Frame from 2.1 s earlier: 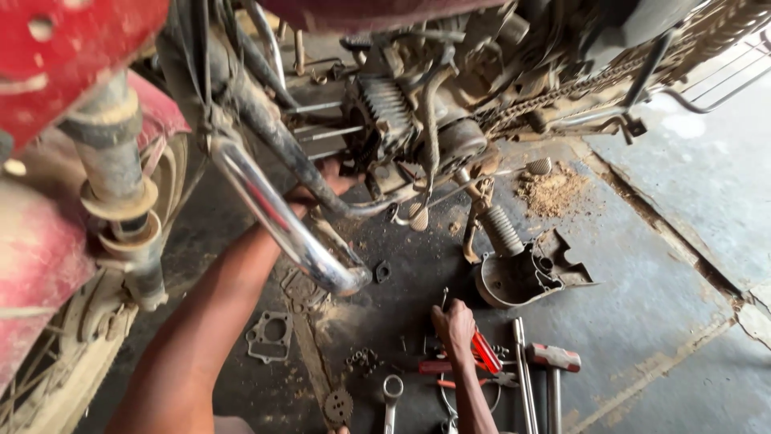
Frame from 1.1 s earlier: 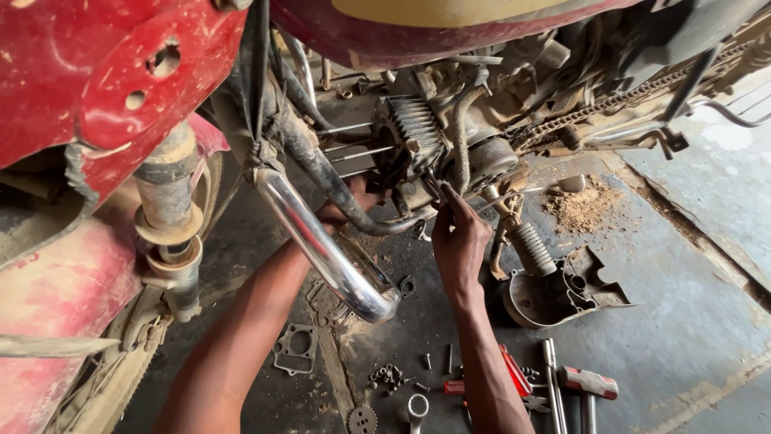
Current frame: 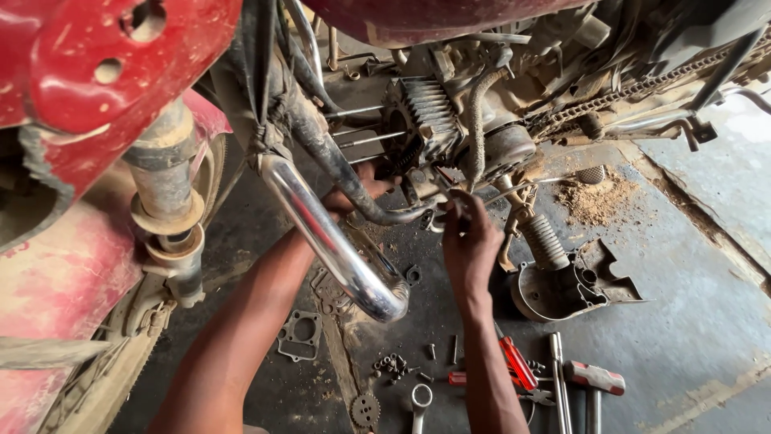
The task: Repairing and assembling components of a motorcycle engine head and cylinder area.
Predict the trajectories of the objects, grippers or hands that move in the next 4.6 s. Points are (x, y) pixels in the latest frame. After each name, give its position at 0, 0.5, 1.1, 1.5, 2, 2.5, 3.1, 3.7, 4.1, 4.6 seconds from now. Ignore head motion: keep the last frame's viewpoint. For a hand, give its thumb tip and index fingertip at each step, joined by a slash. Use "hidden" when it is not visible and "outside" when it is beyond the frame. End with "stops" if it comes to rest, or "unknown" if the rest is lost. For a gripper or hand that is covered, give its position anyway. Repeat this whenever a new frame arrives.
small open-ended spanner: (446, 186) (463, 174) (450, 190) (465, 184) (462, 179) (453, 190) (466, 176) (457, 197) (466, 186) (461, 185)
right hand: (454, 206)/(454, 193) (472, 177)/(468, 169) (456, 214)/(452, 204) (475, 197)/(472, 183) (470, 190)/(468, 181) (465, 213)/(461, 208) (480, 189)/(473, 187) (467, 218)/(467, 215) (475, 204)/(476, 203) (468, 206)/(463, 206)

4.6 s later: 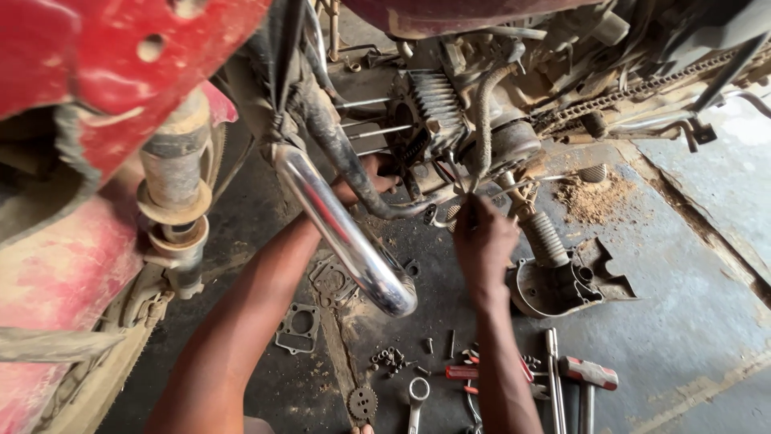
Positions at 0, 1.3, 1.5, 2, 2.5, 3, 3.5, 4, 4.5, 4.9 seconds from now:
small open-ended spanner: (459, 181) (450, 185) (463, 179) (471, 172) (456, 183) (457, 182) (457, 172) (466, 164) (461, 163) (465, 168)
left hand: (397, 180)/(379, 183) (395, 182)/(393, 181) (392, 182)/(369, 184) (402, 183)/(397, 187) (399, 180)/(383, 183) (399, 178)/(382, 179) (350, 177)/(356, 179) (394, 183)/(375, 186) (391, 184)/(369, 187) (398, 180)/(377, 181)
right hand: (466, 202)/(461, 202) (458, 208)/(456, 209) (473, 203)/(470, 205) (477, 178)/(477, 178) (459, 201)/(457, 204) (457, 198)/(453, 200) (466, 184)/(461, 186) (478, 163)/(474, 165) (472, 168)/(472, 169) (473, 174)/(475, 180)

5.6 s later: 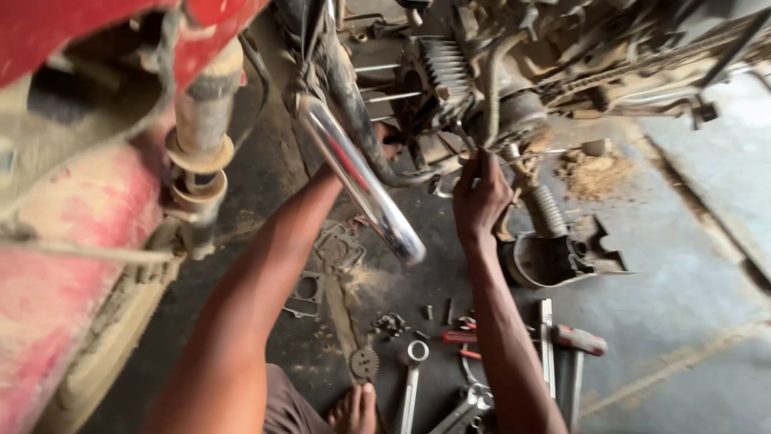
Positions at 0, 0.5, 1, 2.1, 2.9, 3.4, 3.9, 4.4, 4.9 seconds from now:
small open-ended spanner: (469, 145) (466, 237) (465, 286) (483, 287) (472, 292) stops
dirty beige rag: hidden hidden outside outside outside outside (470, 342) (441, 344) (429, 353)
left hand: (388, 146)/(381, 153) (374, 148)/(371, 134) (364, 147)/(367, 159) (353, 164)/(358, 160) (371, 172)/(378, 169) (356, 226)/(345, 202) (451, 374)/(451, 331) (428, 347)/(447, 331) (424, 360)/(432, 333)
right hand: (476, 159)/(475, 157) (479, 235)/(476, 234) (481, 284)/(485, 283) (504, 283)/(512, 284) (490, 358)/(498, 342) outside (498, 351)/(479, 336) (454, 396)/(436, 364) (463, 416)/(457, 348)

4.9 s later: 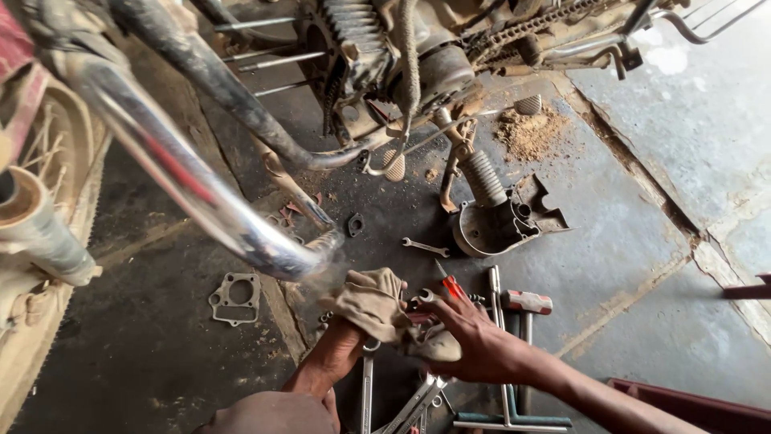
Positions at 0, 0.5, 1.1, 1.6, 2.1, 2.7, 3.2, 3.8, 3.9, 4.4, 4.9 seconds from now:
dirty beige rag: (383, 313) (421, 307) (414, 330) (242, 211) hidden hidden hidden hidden hidden hidden hidden
left hand: (382, 321)/(389, 293) (386, 324)/(386, 298) (384, 330)/(405, 321) (199, 230)/(219, 206) (266, 128)/(264, 94) (301, 127)/(293, 139) (291, 117)/(278, 135) (311, 133)/(307, 130) (310, 137)/(309, 130) (280, 109)/(302, 124) (284, 129)/(283, 143)
right hand: (425, 370)/(414, 304) (438, 296)/(430, 292) (427, 289)/(417, 269) (468, 265)/(463, 257) (483, 295)/(470, 271) (470, 312)/(454, 300) (472, 316)/(460, 306) (470, 317)/(458, 310) (470, 319)/(460, 312) (465, 315)/(454, 305) (472, 315)/(461, 307)

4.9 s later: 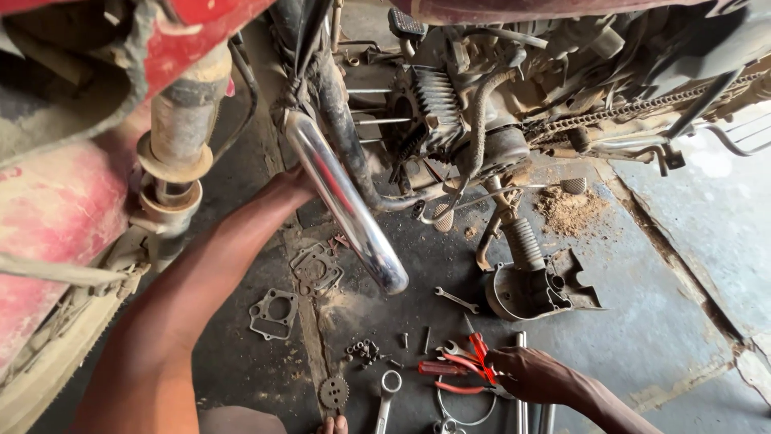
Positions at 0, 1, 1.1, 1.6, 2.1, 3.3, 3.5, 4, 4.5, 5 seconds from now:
dirty beige rag: hidden (359, 66) hidden hidden hidden hidden (388, 87) (376, 99) (365, 111) (387, 100)
left hand: (348, 173)/(345, 185) (340, 103)/(350, 76) (341, 74)/(353, 46) (410, 55)/(395, 56) (410, 36)/(379, 70) unknown
right hand: (499, 379)/(488, 369) (506, 378)/(493, 357) (509, 376)/(496, 356) (507, 376)/(498, 352) (510, 375)/(502, 351) (510, 377)/(500, 354) (511, 374)/(499, 349) (512, 363)/(499, 343) stops

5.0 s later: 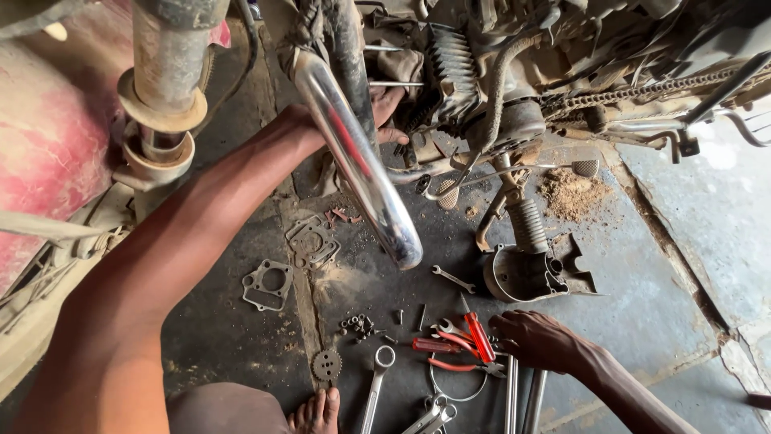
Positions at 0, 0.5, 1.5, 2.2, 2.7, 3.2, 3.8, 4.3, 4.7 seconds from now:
dirty beige rag: (396, 66) (396, 70) (392, 68) (408, 79) (404, 85) (414, 92) (404, 48) (409, 61) (409, 69)
left hand: (334, 86)/(394, 89) (356, 79)/(388, 76) (377, 136)/(381, 98) (340, 77)/(386, 99) (335, 78)/(381, 96) (356, 93)/(399, 102) (390, 124)/(408, 76) (355, 97)/(400, 106) (364, 95)/(400, 97)
right hand: (501, 346)/(492, 326) (501, 348)/(492, 328) (503, 347)/(497, 329) (520, 348)/(513, 325) (520, 343)/(514, 325) (517, 337)/(510, 318) (521, 346)/(514, 327) (515, 339)/(509, 324) (515, 339)/(512, 329)

